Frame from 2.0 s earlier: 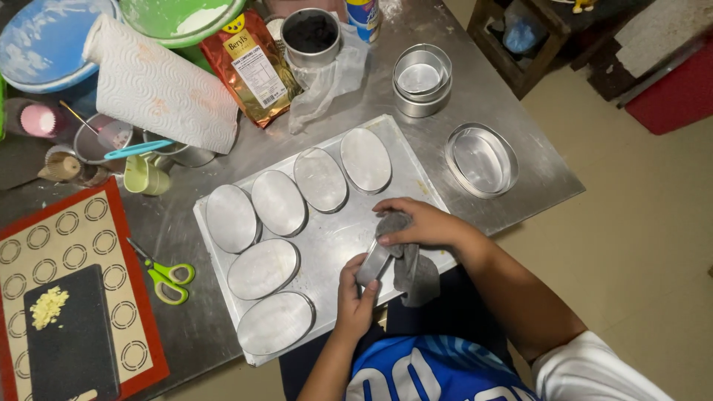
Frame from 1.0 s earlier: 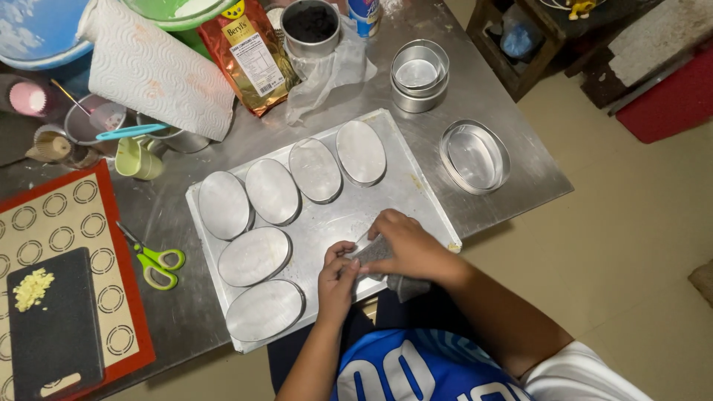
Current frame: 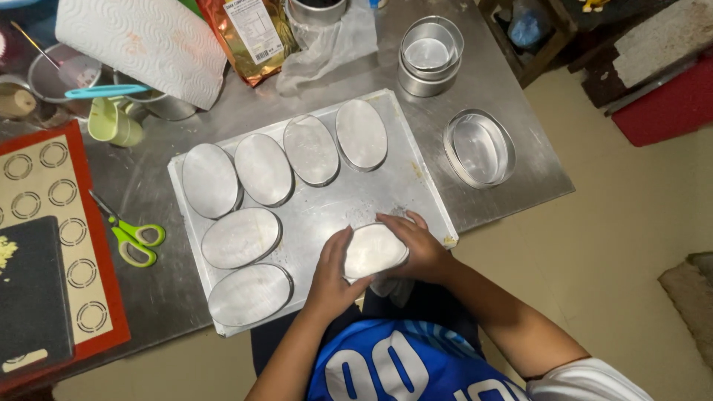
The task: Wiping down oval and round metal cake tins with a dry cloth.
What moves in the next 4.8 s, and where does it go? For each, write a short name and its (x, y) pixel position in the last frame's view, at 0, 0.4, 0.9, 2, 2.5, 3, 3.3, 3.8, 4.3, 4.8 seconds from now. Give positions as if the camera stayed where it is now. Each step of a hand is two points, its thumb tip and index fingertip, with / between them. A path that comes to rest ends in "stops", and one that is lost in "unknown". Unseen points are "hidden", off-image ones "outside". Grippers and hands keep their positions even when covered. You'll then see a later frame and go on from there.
oval metal cake tin: (373, 251) (370, 244) (371, 238) (395, 183) (361, 222) (356, 251) stops
grey cloth: (392, 286) (396, 278) (399, 274) (362, 272) (210, 237) (223, 245) stops
left hand: (371, 279)/(349, 227) (375, 269)/(338, 227) (369, 270)/(344, 226) (322, 268)/(332, 254) (291, 260)/(262, 232) (360, 284)/(326, 228) (365, 284)/(337, 236) (363, 285)/(340, 242) (367, 287)/(334, 231) (326, 261)/(314, 230)
right hand: (385, 275)/(381, 216) (387, 272)/(394, 211) (393, 243)/(399, 196) (404, 207)/(415, 182) (374, 251)/(381, 207) (372, 273)/(365, 212) (375, 281)/(361, 230) (378, 282)/(357, 233) (378, 281)/(359, 219) (391, 246)/(391, 196)

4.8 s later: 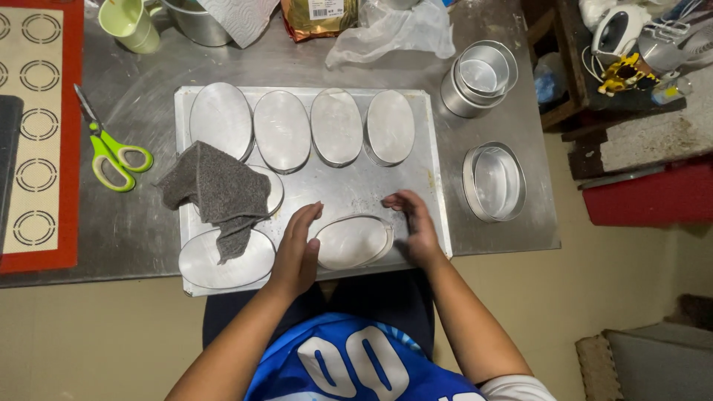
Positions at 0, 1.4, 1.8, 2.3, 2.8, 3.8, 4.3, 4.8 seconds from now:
oval metal cake tin: (353, 243) (370, 224) (361, 238) (353, 250) (358, 224) (356, 242) stops
left hand: (320, 240)/(318, 206) (343, 252)/(340, 219) (358, 287)/(343, 214) (354, 298)/(348, 219) (358, 273)/(334, 208) (350, 275)/(337, 210) (358, 279)/(348, 214) (357, 274)/(344, 209)
right hand: (389, 242)/(400, 194) (406, 226)/(394, 188) (386, 234)/(383, 197) (370, 245)/(362, 212) (376, 223)/(382, 190) (368, 273)/(366, 209) (367, 276)/(362, 212) (364, 277)/(360, 214)

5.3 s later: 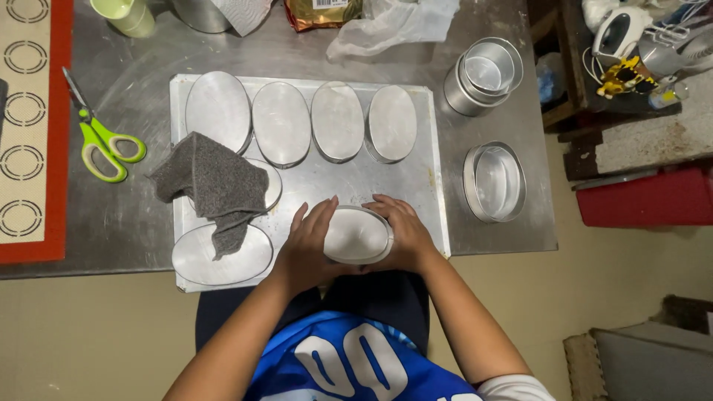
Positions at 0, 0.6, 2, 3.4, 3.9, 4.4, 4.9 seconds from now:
oval metal cake tin: (358, 235) (357, 236) (358, 235) (360, 204) (364, 208) (352, 225) (352, 225)
left hand: (358, 272)/(334, 199) (357, 270)/(342, 202) (354, 276)/(332, 201) (355, 248)/(326, 195) (354, 253)/(332, 201) (359, 261)/(331, 196) (348, 242)/(309, 193)
right hand: (362, 269)/(370, 210) (365, 272)/(364, 210) (380, 250)/(393, 190) (394, 217)/(397, 190) (383, 230)/(397, 190) (393, 220)/(398, 195) (396, 218)/(399, 193)

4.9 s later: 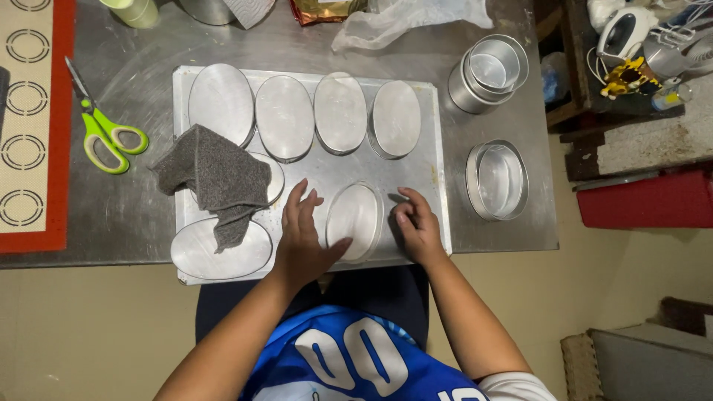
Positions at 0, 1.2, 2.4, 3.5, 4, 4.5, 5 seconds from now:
oval metal cake tin: (354, 223) (364, 212) (368, 209) (366, 224) (366, 214) (378, 195) (357, 204)
left hand: (351, 239)/(312, 190) (344, 244)/(329, 195) (354, 260)/(338, 204) (345, 239)/(330, 197) (341, 238)/(333, 199) (332, 236)/(330, 197) (350, 240)/(333, 198)
right hand: (398, 217)/(401, 192) (400, 210)/(405, 189) (403, 208)/(415, 186) (406, 210)/(415, 196) (408, 207)/(411, 195) (404, 210)/(407, 205) (406, 208)/(416, 187)

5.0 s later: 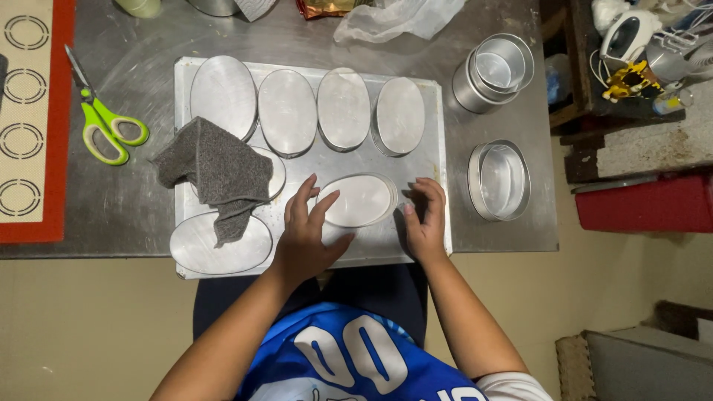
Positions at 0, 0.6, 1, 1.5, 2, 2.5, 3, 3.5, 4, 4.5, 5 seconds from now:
oval metal cake tin: (359, 200) (357, 205) (368, 190) (367, 192) (351, 217) (361, 196) (351, 206) (356, 202) stops
left hand: (351, 237)/(335, 193) (341, 230)/(315, 189) (346, 234)/(327, 190) (347, 231)/(331, 192) (341, 225)/(320, 190) (347, 233)/(332, 190) (334, 225)/(319, 191) stops
right hand: (408, 206)/(418, 184) (402, 211)/(418, 185) (404, 206)/(419, 182) (404, 208)/(427, 181) (401, 210)/(416, 186) (409, 214)/(424, 185) (406, 210)/(423, 183) (403, 219)/(411, 187) (403, 209)/(417, 183) stops

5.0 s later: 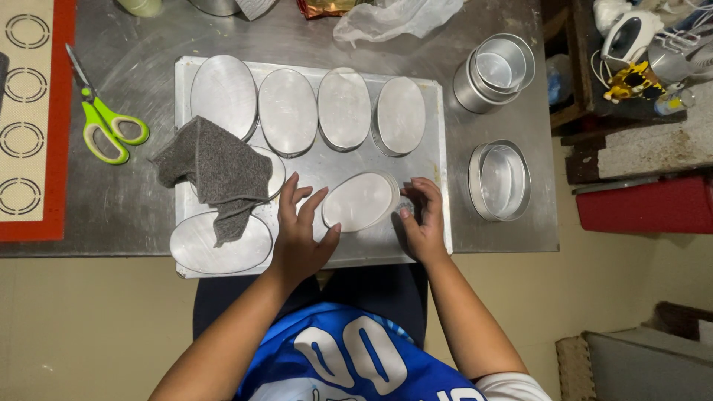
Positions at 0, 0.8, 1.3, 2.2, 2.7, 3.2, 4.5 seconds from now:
oval metal cake tin: (361, 202) (358, 207) (358, 206) (366, 194) (366, 194) (361, 191) (365, 184)
grey cloth: (216, 170) (216, 170) (216, 170) (216, 170) (253, 187) (420, 229) (376, 212)
left hand: (338, 228)/(325, 192) (338, 229)/(326, 193) (336, 241)/(344, 220) (309, 212)/(302, 189) (251, 227)/(262, 194) (387, 268)/(391, 217) (367, 236)/(344, 177)
right hand: (402, 211)/(416, 185) (400, 211)/(414, 185) (389, 220)/(390, 196) (406, 205)/(415, 184) (412, 206)/(420, 190) (433, 226)/(439, 203) (378, 234)/(370, 211)

